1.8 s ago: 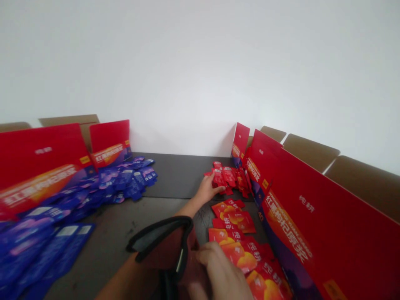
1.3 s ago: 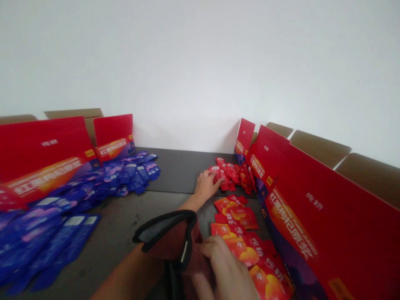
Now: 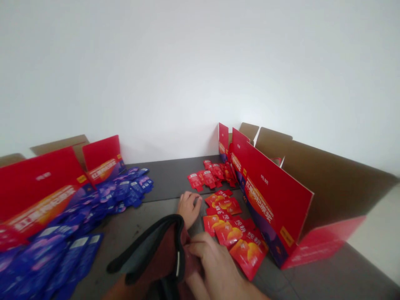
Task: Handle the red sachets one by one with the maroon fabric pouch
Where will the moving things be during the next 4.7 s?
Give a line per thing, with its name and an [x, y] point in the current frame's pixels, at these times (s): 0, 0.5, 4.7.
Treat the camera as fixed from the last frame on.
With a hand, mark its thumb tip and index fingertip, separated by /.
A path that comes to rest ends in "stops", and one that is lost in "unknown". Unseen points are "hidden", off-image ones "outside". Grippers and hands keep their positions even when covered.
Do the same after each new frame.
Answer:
maroon fabric pouch with black trim: [161, 254] [155, 252] [176, 264]
left hand: [199, 198]/[200, 197] [216, 196]/[212, 195] unknown
right hand: [190, 268]/[185, 256] [177, 275]/[178, 254] [186, 264]/[179, 254]

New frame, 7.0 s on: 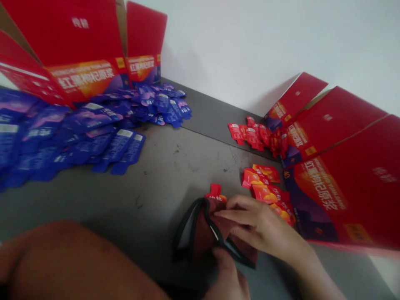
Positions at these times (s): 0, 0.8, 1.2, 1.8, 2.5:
maroon fabric pouch with black trim: [209, 233] [216, 192] [261, 170] [263, 171] [254, 172]
red sachet: [216, 198] [214, 221] [225, 218] [212, 217] [200, 211]
left hand: [223, 279]/[221, 269] [225, 278]/[226, 269] [234, 220]/[229, 216] [221, 204]/[220, 185] [219, 219]/[228, 190]
right hand: [231, 227]/[215, 217] [228, 193]/[219, 185] [275, 181]/[271, 168] [277, 179]/[270, 165] [268, 179]/[261, 168]

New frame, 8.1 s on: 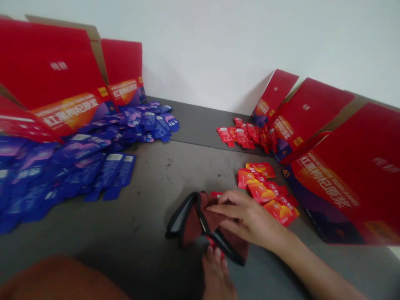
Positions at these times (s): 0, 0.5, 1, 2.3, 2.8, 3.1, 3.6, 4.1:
maroon fabric pouch with black trim: [204, 225] [199, 233] [233, 175] [252, 180] [242, 185] [236, 187] [226, 192] [235, 216]
red sachet: hidden hidden [219, 220] hidden [242, 130] [239, 132] [232, 135] [232, 135]
right hand: [218, 222]/[206, 212] [219, 221]/[207, 211] [247, 181]/[241, 168] [278, 193]/[281, 174] unknown

